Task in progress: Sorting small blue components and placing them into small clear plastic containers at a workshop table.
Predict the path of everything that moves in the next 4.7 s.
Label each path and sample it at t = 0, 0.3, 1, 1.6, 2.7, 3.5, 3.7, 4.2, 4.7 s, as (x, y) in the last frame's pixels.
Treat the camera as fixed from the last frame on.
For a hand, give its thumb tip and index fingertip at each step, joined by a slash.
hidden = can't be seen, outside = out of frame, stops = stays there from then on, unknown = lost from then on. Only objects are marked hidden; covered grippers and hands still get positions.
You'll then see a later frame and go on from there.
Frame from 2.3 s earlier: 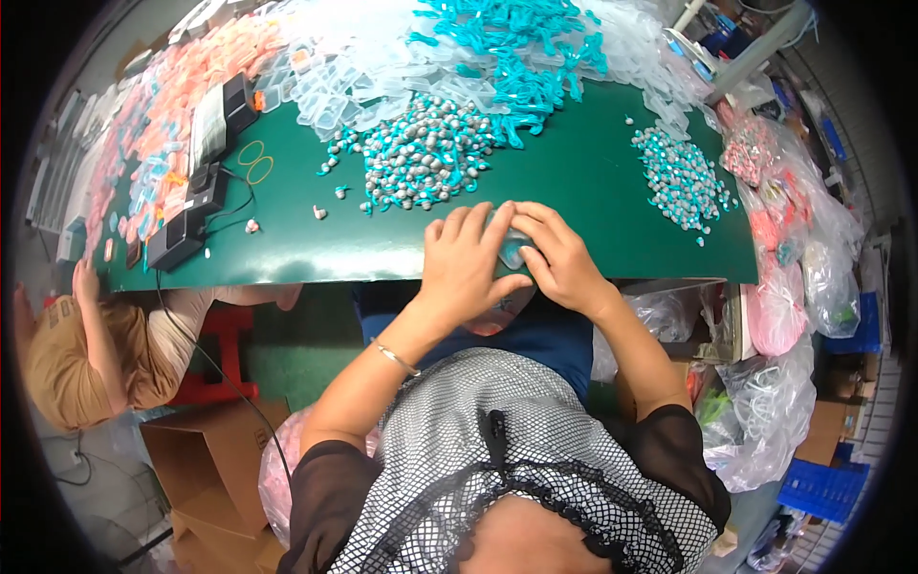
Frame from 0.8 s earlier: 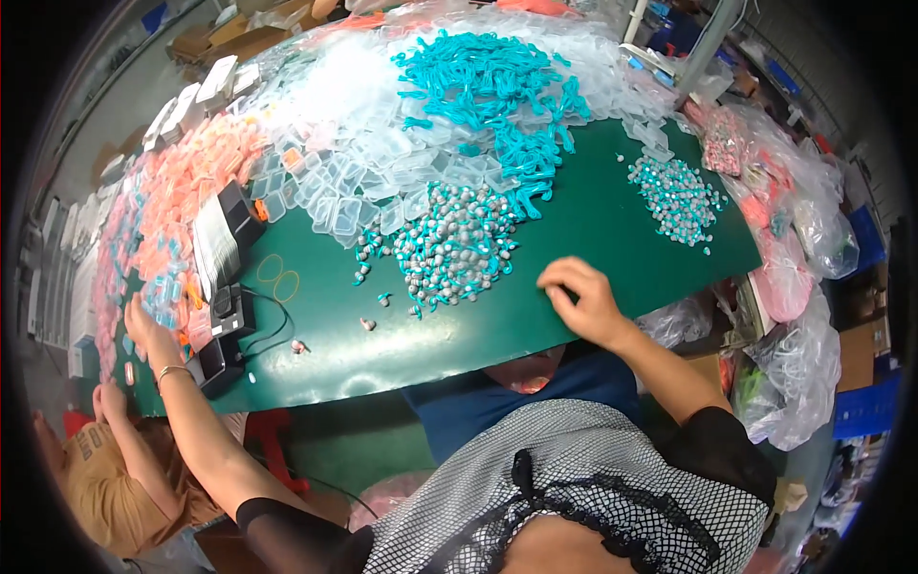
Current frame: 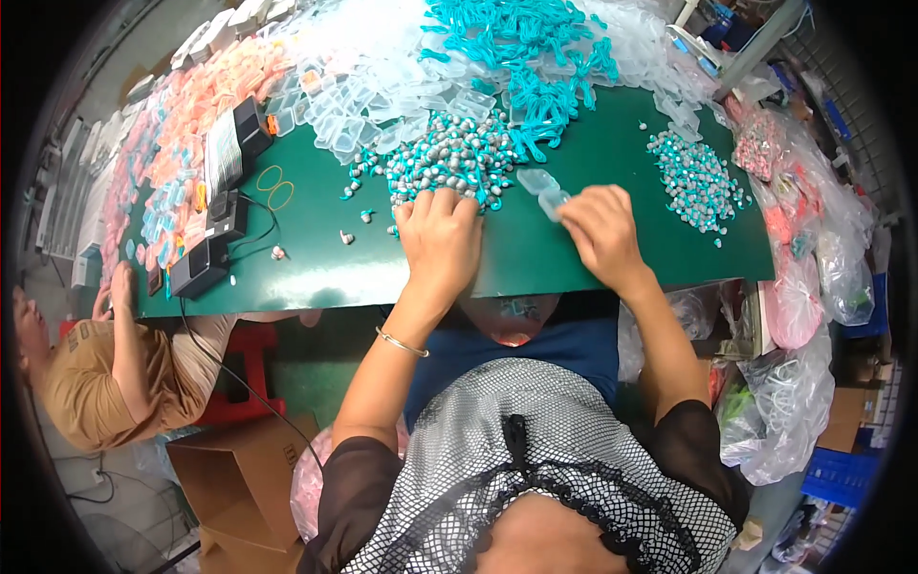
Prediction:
clear hinged plastic case: (546, 192) (559, 224) (549, 228) (535, 228) (532, 233) stops
bundled teal cord: hidden (555, 207) (555, 207) (555, 207) (555, 207) (555, 207) (555, 207) (548, 204) (534, 238)
teal and grey earplug: hidden hidden hidden hidden (510, 251) (521, 255) (524, 255) stops
teal and grey earplug: hidden hidden hidden hidden hidden (603, 231) (572, 241) hidden hidden
left hand: (474, 219)/(474, 205) (488, 212)/(491, 202) (479, 211)/(479, 208) (350, 213)/(341, 204) (499, 255)/(501, 244) (520, 255)/(514, 247) (529, 264)/(519, 247) (531, 264)/(522, 227) (529, 269)/(521, 232)
right hand: (568, 219)/(567, 211) (571, 257)/(563, 249) (558, 260)/(551, 253) (543, 261)/(536, 253) (666, 202)/(666, 193) (607, 233)/(605, 224) (577, 248)/(572, 235) (555, 237)/(556, 223) (560, 237)/(554, 227)

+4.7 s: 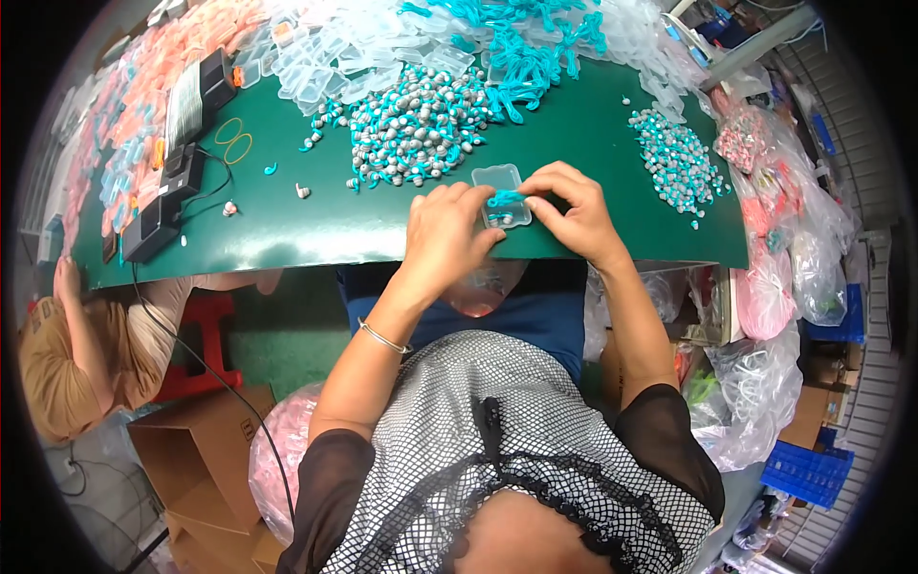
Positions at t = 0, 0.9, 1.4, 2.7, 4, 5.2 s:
clear hinged plastic case: (502, 197) (506, 207) (505, 215) stops
clear hinged plastic case: hidden hidden hidden hidden (504, 109) (546, 174)
left hand: (496, 233)/(490, 193) (498, 235)/(483, 191) (489, 234)/(480, 215) (484, 239)/(484, 209) (474, 100)/(483, 94) (472, 115)/(472, 115)
right hand: (532, 201)/(526, 190) (529, 190)/(527, 175) (529, 225)/(528, 210) (515, 90)/(507, 72) (513, 117)/(520, 108) (632, 114)/(633, 110)

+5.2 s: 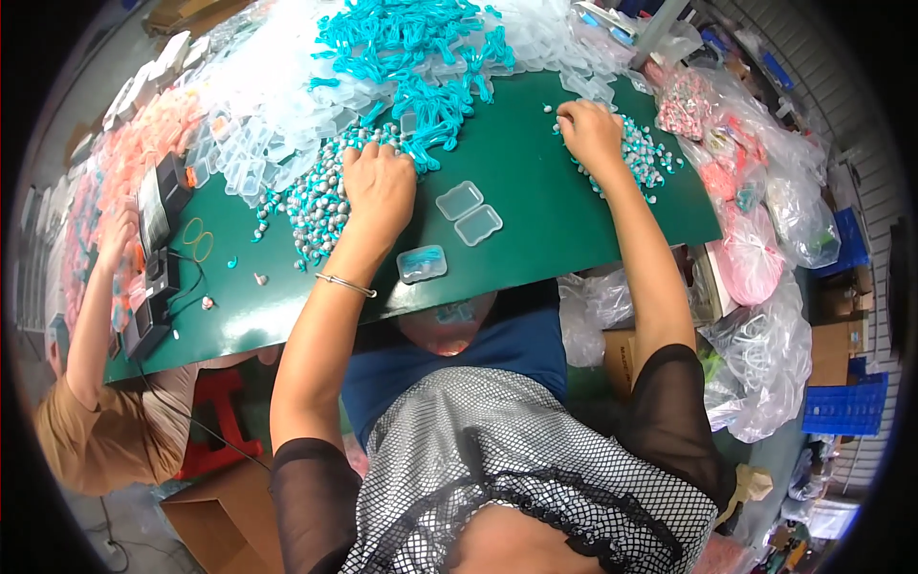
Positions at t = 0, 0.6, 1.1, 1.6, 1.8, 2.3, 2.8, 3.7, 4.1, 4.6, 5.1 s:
bundled teal cord: hidden hidden hidden hidden hidden hidden hidden (477, 136) (504, 182) (487, 194) (485, 197)
teal and grey earplug: hidden (428, 178) (429, 177) (451, 188) hidden hidden hidden hidden hidden hidden hidden
teal and grey earplug: hidden hidden hidden (506, 200) (490, 214) (484, 228) (490, 222) hidden hidden hidden hidden
left hand: (397, 170)/(398, 170) (404, 173)/(404, 177) (416, 179)/(415, 175) (448, 190)/(453, 183) (472, 229)/(479, 220) (470, 225)/(476, 217) (476, 225)/(475, 211) (474, 235)/(469, 198) (470, 225)/(465, 206) (459, 214)/(457, 210) (474, 226)/(469, 226)
right hand: (560, 120)/(561, 115) (530, 151)/(525, 146) (521, 197)/(514, 191) (514, 204)/(510, 192) (503, 217)/(497, 206) (495, 223)/(493, 217) (502, 219)/(495, 211) (481, 139)/(481, 130) (516, 189)/(513, 179) (498, 201)/(496, 188) (497, 200)/(494, 189)

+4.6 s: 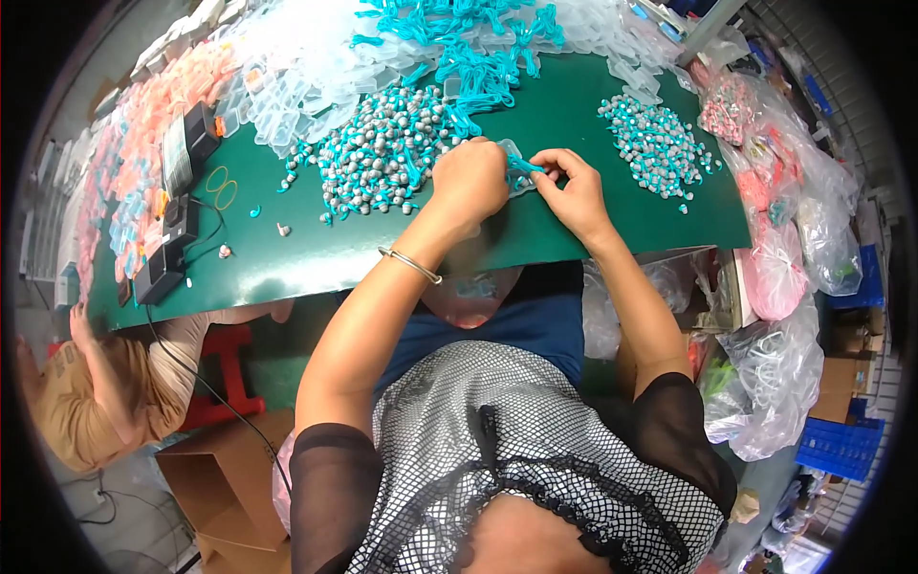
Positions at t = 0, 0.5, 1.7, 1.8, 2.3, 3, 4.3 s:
clear hinged plastic case: (515, 169) (508, 165) (506, 166) (507, 165) (518, 180) (518, 179) (523, 207)
bundled teal cord: (524, 166) (521, 169) (510, 179) (513, 174) (518, 185) hidden hidden
left hand: (493, 184)/(491, 180) (507, 197)/(502, 196) (505, 200)/(497, 172) (504, 198)/(497, 173) (497, 204)/(495, 149) (501, 193)/(491, 181) (509, 219)/(502, 194)
right hand: (534, 175)/(533, 162) (533, 174)/(532, 163) (520, 174)/(514, 166) (522, 172)/(515, 160) (530, 164)/(530, 149) (520, 189)/(516, 168) (373, 84)/(349, 69)

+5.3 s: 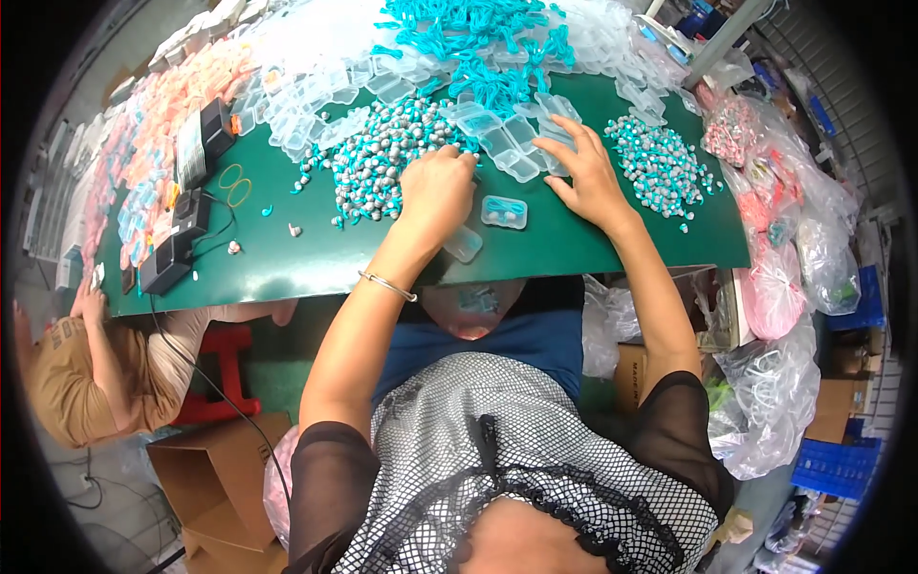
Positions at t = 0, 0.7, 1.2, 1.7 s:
bunch of clear plastic cases: (519, 136) (542, 130) stops
clear hinged plastic case: hidden hidden (559, 184) (565, 224)
left hand: (468, 181)/(468, 168) (474, 178)/(468, 170) (470, 183)/(469, 177) (507, 205)/(505, 193)
right hand: (549, 176)/(537, 145) (564, 150)/(560, 143) (578, 199)/(572, 185) (629, 199)/(621, 190)

